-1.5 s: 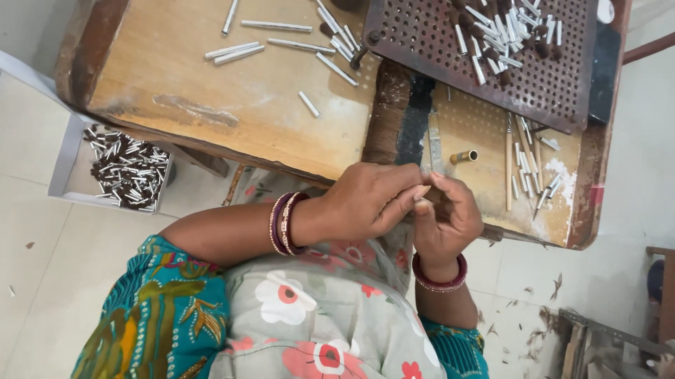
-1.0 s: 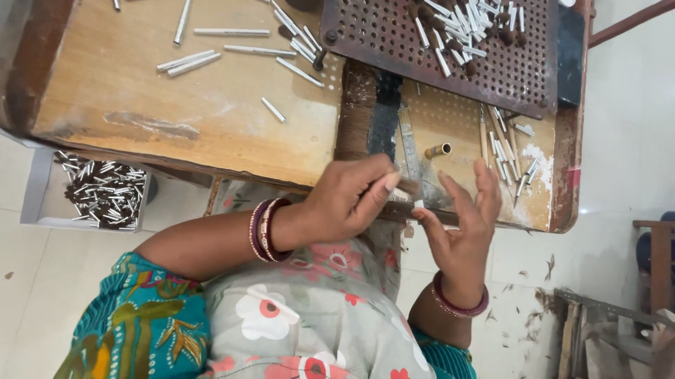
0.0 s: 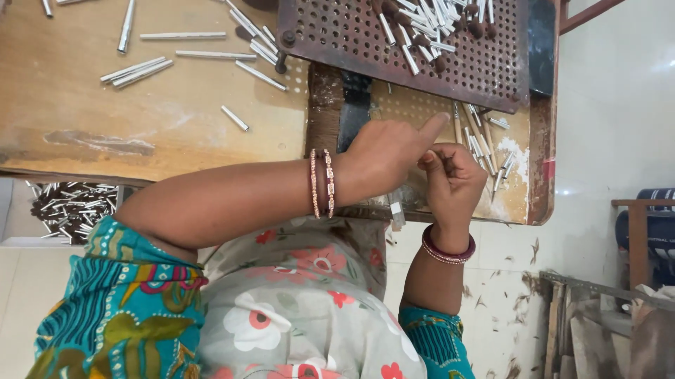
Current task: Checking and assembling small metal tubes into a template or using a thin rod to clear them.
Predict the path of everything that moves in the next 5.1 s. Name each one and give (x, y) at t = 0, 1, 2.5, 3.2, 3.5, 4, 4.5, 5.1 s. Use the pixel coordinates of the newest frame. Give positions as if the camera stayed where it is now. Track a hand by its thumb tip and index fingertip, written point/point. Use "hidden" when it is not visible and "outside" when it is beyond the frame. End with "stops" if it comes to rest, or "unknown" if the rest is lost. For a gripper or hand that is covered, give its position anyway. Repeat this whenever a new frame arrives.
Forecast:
short silver metal tube: (234, 118) (234, 118) (234, 118) (234, 118) (234, 118) (234, 118) (234, 118) (315, 141)
tuft of brown bristles: hidden (438, 152) (427, 149) (424, 153) (431, 181) (407, 191) (415, 206) (401, 195)
left hand: (418, 154)/(436, 114) (323, 192)/(333, 121) (291, 139)/(282, 139) (334, 159)/(327, 140) (390, 182)/(390, 157) (402, 195)/(393, 196) (360, 176)/(361, 165) (280, 149)/(282, 141)
right hand: (432, 150)/(430, 151) (408, 153)/(418, 142) (406, 154)/(424, 152) (419, 148)/(426, 148) (454, 187)/(445, 183) (419, 216)/(419, 191) (420, 209)/(423, 203) (405, 197)/(405, 194)

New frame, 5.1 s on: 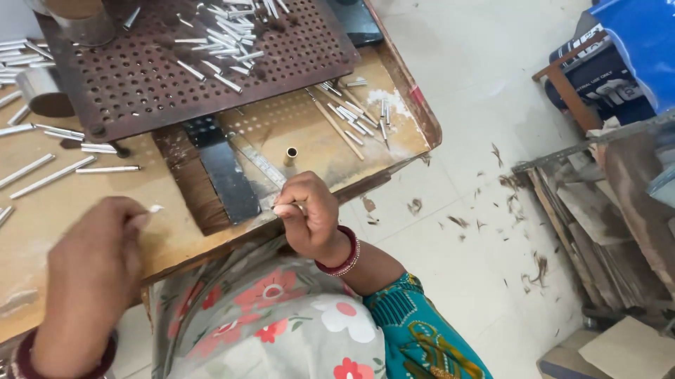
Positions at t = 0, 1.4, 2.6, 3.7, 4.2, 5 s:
short silver metal tube: (154, 210) (177, 268) (172, 258) (106, 253) (111, 256) (171, 282)
tuft of brown bristles: (276, 204) (257, 227) (251, 227) (172, 196) (176, 205) (217, 214)
thin wooden rod with metal tip: (336, 125) (336, 125) (336, 125) (252, 214) (289, 193) (297, 133)
left hand: (151, 228)/(147, 219) (237, 237)/(230, 228) (235, 238)/(229, 226) (187, 209)/(194, 203) (202, 213)/(207, 215) (211, 238)/(224, 234)
right hand: (278, 204)/(283, 200) (256, 230)/(266, 215) (260, 235)/(263, 211) (278, 218)/(283, 212) (288, 198)/(295, 188) (259, 249)/(267, 231)

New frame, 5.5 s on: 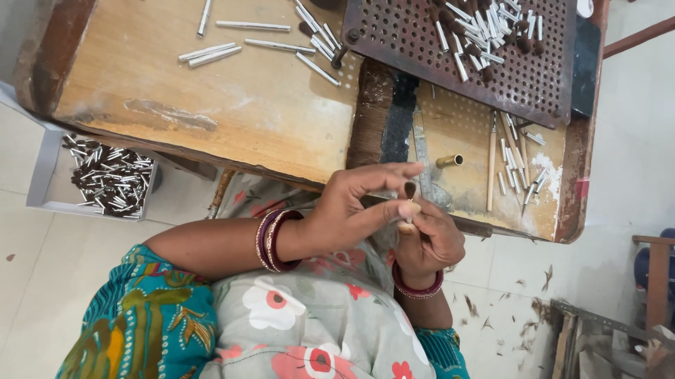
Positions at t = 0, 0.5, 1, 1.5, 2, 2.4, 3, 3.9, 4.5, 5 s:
short silver metal tube: (408, 214) (437, 221) (431, 234) (421, 222) (510, 45) hidden hidden hidden hidden hidden
tuft of brown bristles: (409, 189) (440, 205) (429, 220) (429, 213) (515, 15) hidden hidden hidden hidden hidden
tuft of brown bristles: hidden hidden hidden hidden hidden hidden hidden (400, 175) (404, 173) (438, 190)
left hand: (404, 201)/(403, 199) (409, 232)/(408, 213) (390, 243)/(391, 225) (415, 232)/(414, 227) (365, 147)/(363, 119) (393, 186)/(390, 107) (349, 156)/(355, 127) (384, 172)/(376, 155) (400, 174)/(397, 180) (430, 180)/(420, 180)
right hand: (404, 219)/(411, 212) (429, 231)/(442, 225) (437, 243)/(436, 236) (411, 235)/(412, 241) (484, 83)/(494, 86) (397, 173)/(408, 160) (368, 160)/(373, 162) (411, 182)/(424, 184) (439, 203)/(444, 197) (449, 197)/(451, 192)

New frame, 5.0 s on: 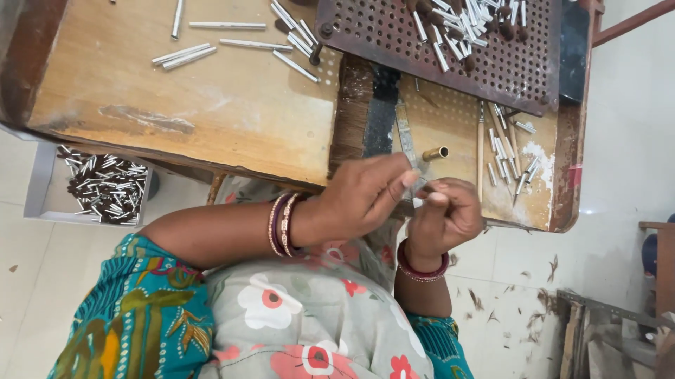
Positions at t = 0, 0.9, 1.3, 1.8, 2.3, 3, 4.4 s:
tuft of brown bristles: (424, 186) (442, 160) (450, 149) (448, 159) (444, 162) (445, 158) (440, 190)
left hand: (413, 177)/(404, 178) (429, 167)/(459, 128) (372, 189)/(390, 106) (352, 165)/(356, 95) (333, 126)/(321, 127) (336, 123)/(332, 117) (426, 187)/(426, 176)
right hand: (436, 192)/(438, 187) (436, 170)/(451, 153) (436, 167)/(481, 139) (429, 162)/(441, 154) (423, 161)/(443, 154) (424, 159)/(440, 156) (463, 200)/(452, 195)

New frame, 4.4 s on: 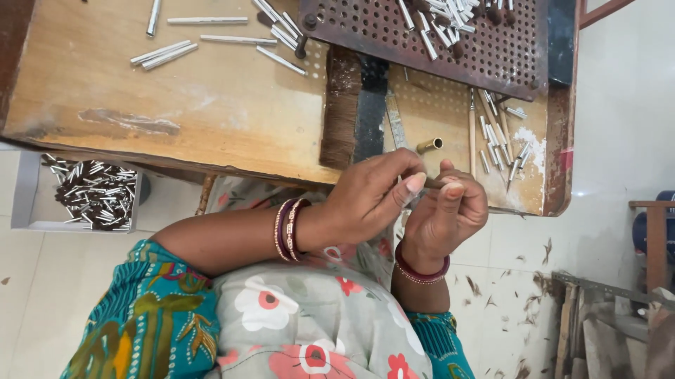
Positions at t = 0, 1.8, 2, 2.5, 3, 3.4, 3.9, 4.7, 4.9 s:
tuft of brown bristles: (433, 182) (444, 190) (419, 189) (414, 198) (411, 198) (417, 198) (410, 200) hidden hidden
short silver metal tube: hidden hidden (388, 154) (402, 194) (398, 195) (394, 192) (394, 198) (388, 181) (375, 155)
right hand: (457, 191)/(446, 187) (457, 192)/(459, 187) (440, 194)/(438, 185) (428, 201)/(421, 191) (402, 202)/(414, 189) (422, 217)/(432, 183) (393, 265)/(434, 183) (384, 191)/(402, 187) (435, 152)/(453, 145)

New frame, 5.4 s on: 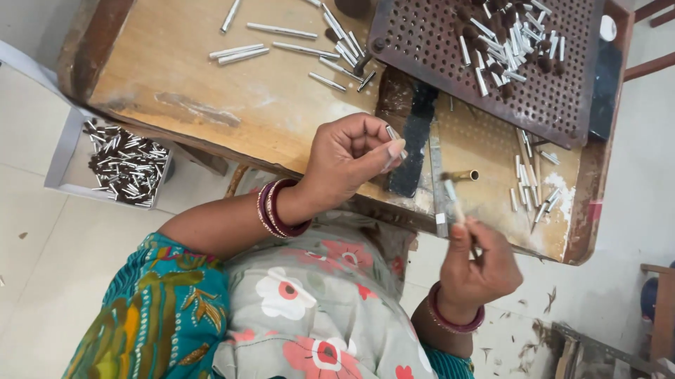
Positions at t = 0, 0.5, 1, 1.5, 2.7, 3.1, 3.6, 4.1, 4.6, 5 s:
thin wooden rod with metal tip: (461, 216) (427, 200) (500, 166) stops
tuft of brown bristles: hidden (396, 140) (416, 188) hidden (446, 219) (434, 228) (486, 144) hidden hidden hidden
short silver metal tube: (397, 142) (405, 156) (422, 198) (420, 220) (447, 234) (436, 241) (494, 159) hidden hidden hidden
left hand: (394, 147)/(389, 146) (401, 158)/(396, 159) (418, 203)/(412, 195) (415, 202)/(416, 200) (404, 256)/(410, 233) (391, 240)/(402, 224) (394, 203)/(393, 195) (382, 192)/(392, 131) (360, 142)/(352, 96) (371, 163)/(369, 149)
right hand: (465, 215)/(474, 217) (433, 212)/(444, 211) (438, 208)/(452, 194) (417, 233)/(424, 219) (451, 240)/(455, 236) (441, 251)/(441, 243) (495, 176)/(499, 172) (404, 184)/(413, 174) (385, 165)/(389, 154) (385, 155)/(389, 155)

